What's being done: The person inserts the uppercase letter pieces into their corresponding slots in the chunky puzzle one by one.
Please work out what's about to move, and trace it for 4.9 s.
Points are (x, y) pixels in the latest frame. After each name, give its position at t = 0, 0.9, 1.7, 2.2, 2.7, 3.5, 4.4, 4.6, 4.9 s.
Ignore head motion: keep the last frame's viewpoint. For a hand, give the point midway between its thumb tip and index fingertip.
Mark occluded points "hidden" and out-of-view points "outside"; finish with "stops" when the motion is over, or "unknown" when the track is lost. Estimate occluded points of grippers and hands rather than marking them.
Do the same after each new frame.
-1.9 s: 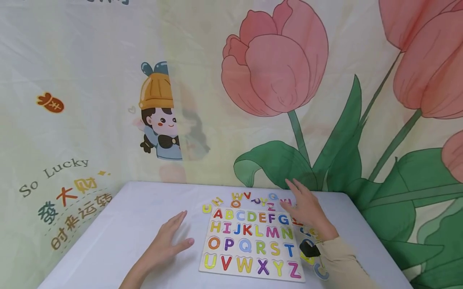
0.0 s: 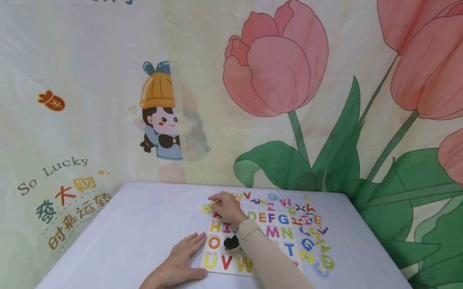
yellow letter U piece: (207, 209) (206, 209) (219, 211) (224, 235) (218, 249) (209, 260) stops
right hand: (208, 204) (204, 208) (218, 211) (223, 234) (217, 248) (209, 257) (205, 262) stops

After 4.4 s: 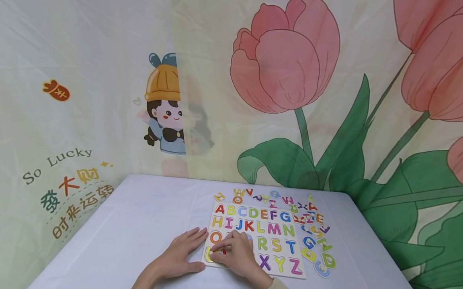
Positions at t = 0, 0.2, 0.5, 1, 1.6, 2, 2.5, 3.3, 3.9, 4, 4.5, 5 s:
yellow letter H piece: (219, 197) (219, 197) (219, 197) (219, 197) (219, 197) (220, 197) (220, 198) (223, 199) (222, 215) (221, 216) (216, 221) (217, 222)
right hand: (207, 257) (207, 256) (207, 257) (219, 236) (221, 197) (218, 196) (217, 197) (222, 198) (223, 213) (221, 215) (216, 219) (216, 221)

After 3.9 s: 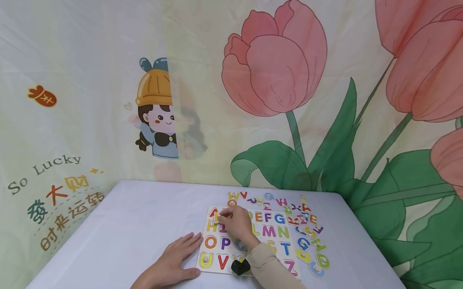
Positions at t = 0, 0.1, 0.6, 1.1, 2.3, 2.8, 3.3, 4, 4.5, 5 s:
yellow letter H piece: (216, 218) (216, 220) (211, 225) stops
orange letter O piece: (232, 204) (232, 204) (232, 204) (232, 204) (232, 204) (232, 204) (232, 203) (232, 203) (235, 212) (225, 230)
right hand: (217, 217) (215, 219) (211, 223) (210, 225) (212, 223) (234, 202) (230, 203) (231, 202) (232, 212) (223, 230)

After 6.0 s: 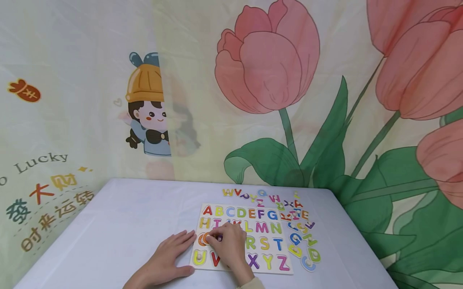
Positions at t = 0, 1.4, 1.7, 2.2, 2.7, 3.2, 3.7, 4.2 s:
right hand: (205, 237) (200, 238) (200, 237) (210, 229) (229, 202) (225, 195) stops

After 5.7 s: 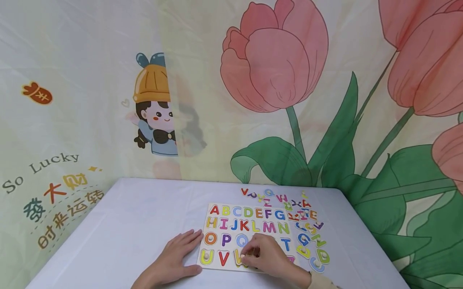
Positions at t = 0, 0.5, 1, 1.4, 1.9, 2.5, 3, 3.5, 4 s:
red letter V piece: (245, 192) (245, 192) (245, 192) (245, 192) (245, 192) (244, 191) (243, 193) (244, 215) (236, 242)
right hand: (239, 259) (237, 263) (237, 262) (242, 231) (246, 194) (242, 191) (242, 192) (243, 215) (233, 243)

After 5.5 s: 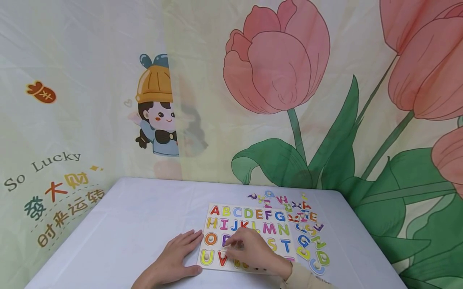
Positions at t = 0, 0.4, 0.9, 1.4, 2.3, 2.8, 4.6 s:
purple letter P piece: (252, 196) (252, 196) (252, 195) (252, 196) (233, 218) (225, 238) (225, 240)
right hand: (223, 251) (248, 207) (253, 195) (252, 196) (232, 218) (224, 236) (248, 203)

